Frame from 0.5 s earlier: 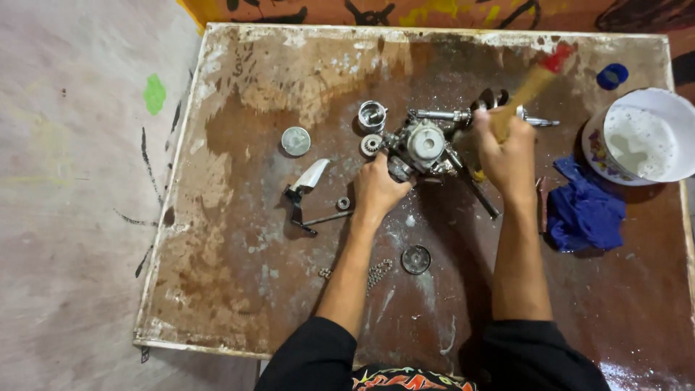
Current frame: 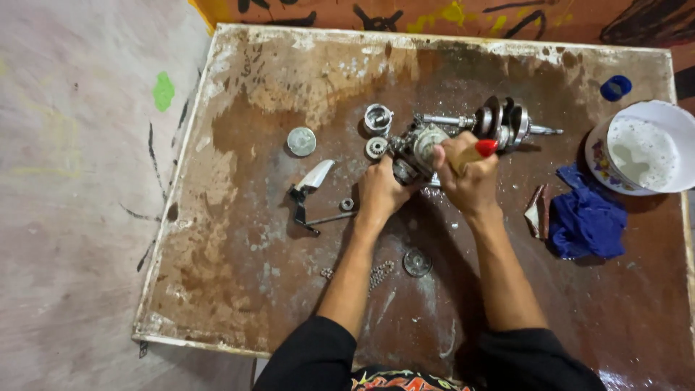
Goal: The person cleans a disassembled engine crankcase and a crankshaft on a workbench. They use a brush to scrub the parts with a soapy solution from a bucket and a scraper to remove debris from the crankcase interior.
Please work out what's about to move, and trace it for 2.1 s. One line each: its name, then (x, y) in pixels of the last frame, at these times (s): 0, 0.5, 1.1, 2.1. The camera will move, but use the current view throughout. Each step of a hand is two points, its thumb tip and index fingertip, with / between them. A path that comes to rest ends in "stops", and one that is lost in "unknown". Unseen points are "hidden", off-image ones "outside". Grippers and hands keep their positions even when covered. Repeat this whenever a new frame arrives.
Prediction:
wooden brush with red tip: (467, 157) (458, 83) (515, 69) (494, 159)
right hand: (445, 137)/(444, 156) (427, 97)/(426, 106) (470, 73)/(461, 92) (467, 147)/(456, 157)

